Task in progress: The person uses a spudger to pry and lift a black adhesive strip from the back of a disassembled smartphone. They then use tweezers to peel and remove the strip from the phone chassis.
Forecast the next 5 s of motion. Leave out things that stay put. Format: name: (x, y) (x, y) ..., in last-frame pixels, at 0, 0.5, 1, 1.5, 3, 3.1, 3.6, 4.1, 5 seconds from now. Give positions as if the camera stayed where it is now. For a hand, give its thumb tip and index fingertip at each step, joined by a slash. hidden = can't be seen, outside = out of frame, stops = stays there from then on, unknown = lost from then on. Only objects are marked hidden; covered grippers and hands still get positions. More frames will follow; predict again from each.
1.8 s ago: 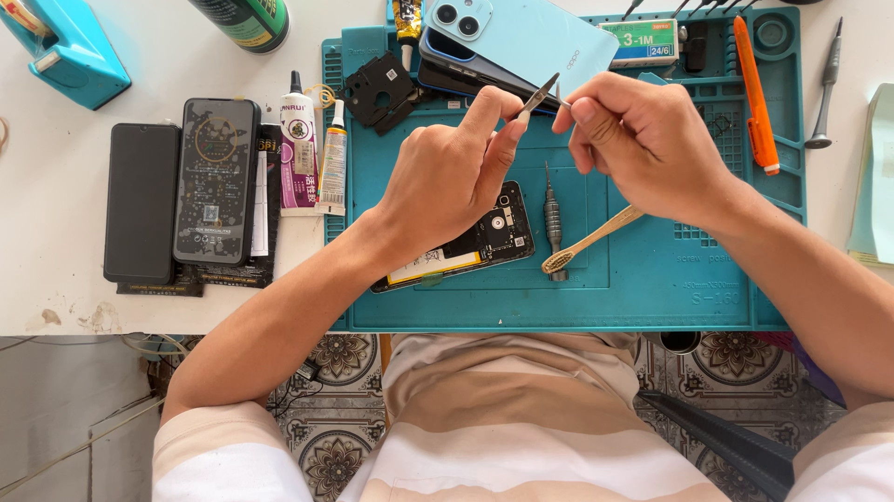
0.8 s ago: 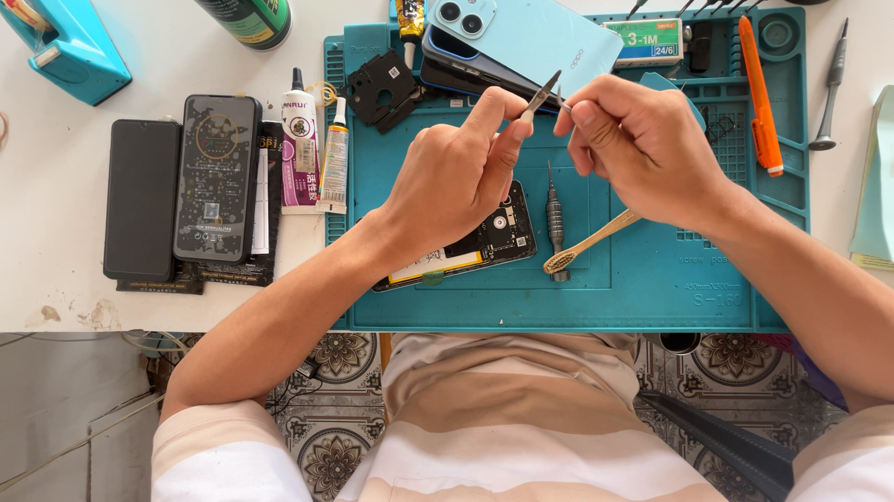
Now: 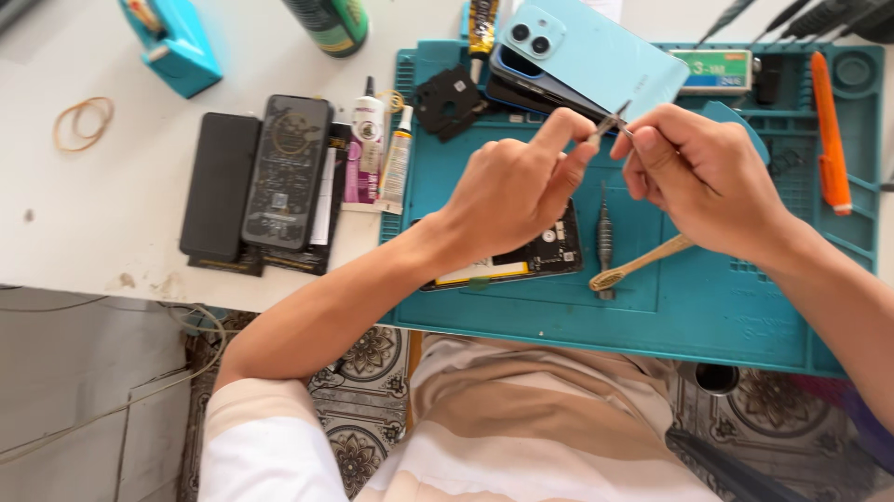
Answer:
blue-handled metal pry blade: (599, 131) (594, 132) (587, 129) (594, 145) (589, 148) stops
black curved-tip tweezers: (630, 135) (621, 133) (631, 127) (654, 128) (649, 128) (651, 128) (652, 133) (655, 133) (666, 134)
left hand: (589, 153)/(582, 136) (593, 153)/(608, 92) (583, 148)/(599, 100) (591, 166)/(616, 113) (583, 166)/(612, 122) stops
right hand: (637, 132)/(621, 155) (633, 143)/(629, 151) (637, 138)/(619, 133) (650, 135)/(625, 120) (652, 131)/(629, 125) (652, 131)/(629, 125) (654, 139)/(628, 131) (655, 140)/(627, 133) (657, 137)/(632, 138)

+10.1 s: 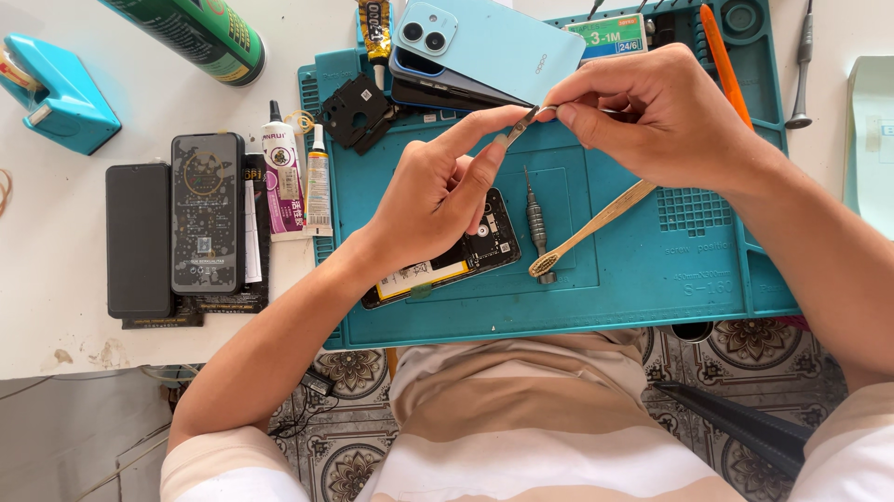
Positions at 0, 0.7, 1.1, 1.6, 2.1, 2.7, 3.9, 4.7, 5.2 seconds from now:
blue-handled metal pry blade: (508, 137) (506, 136) (485, 135) (485, 136) (443, 122) (415, 96) (468, 108) (483, 114) (492, 117)
black curved-tip tweezers: (584, 107) (590, 102) (598, 100) (600, 105) (578, 126) (576, 122) (572, 149) (563, 110) (567, 111)
left hand: (502, 154)/(528, 112) (501, 154)/(524, 111) (498, 140)/(502, 88) (501, 143)/(504, 92) (489, 130)/(502, 124) (413, 88)/(445, 122) (444, 102)/(464, 106) (479, 88)/(503, 118) (497, 117)/(496, 113)
right hand: (568, 111)/(549, 112) (572, 105)/(553, 103) (573, 102)/(557, 98) (566, 105)/(549, 97) (546, 143)/(562, 108) (547, 127)/(556, 87) (531, 156)/(537, 175) (569, 101)/(545, 112) (549, 118)/(540, 104)

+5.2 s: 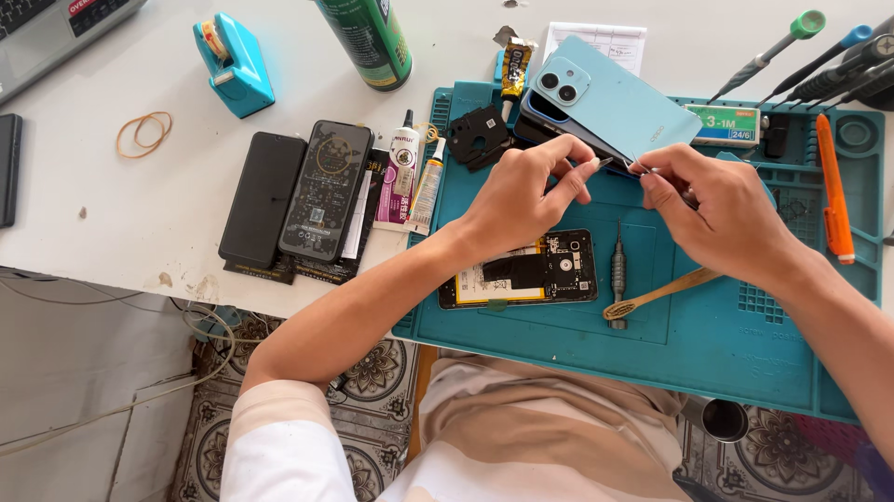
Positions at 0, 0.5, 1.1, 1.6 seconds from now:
blue-handled metal pry blade: (592, 166) (565, 192) stops
black curved-tip tweezers: (662, 177) (646, 199) (638, 183) (639, 182)
left hand: (598, 166)/(596, 163) (608, 178)/(604, 180) (613, 180)/(609, 179) (613, 183)/(613, 179)
right hand: (644, 180)/(637, 165) (628, 206)/(623, 196) (633, 196)/(627, 200) (635, 193)/(628, 198)

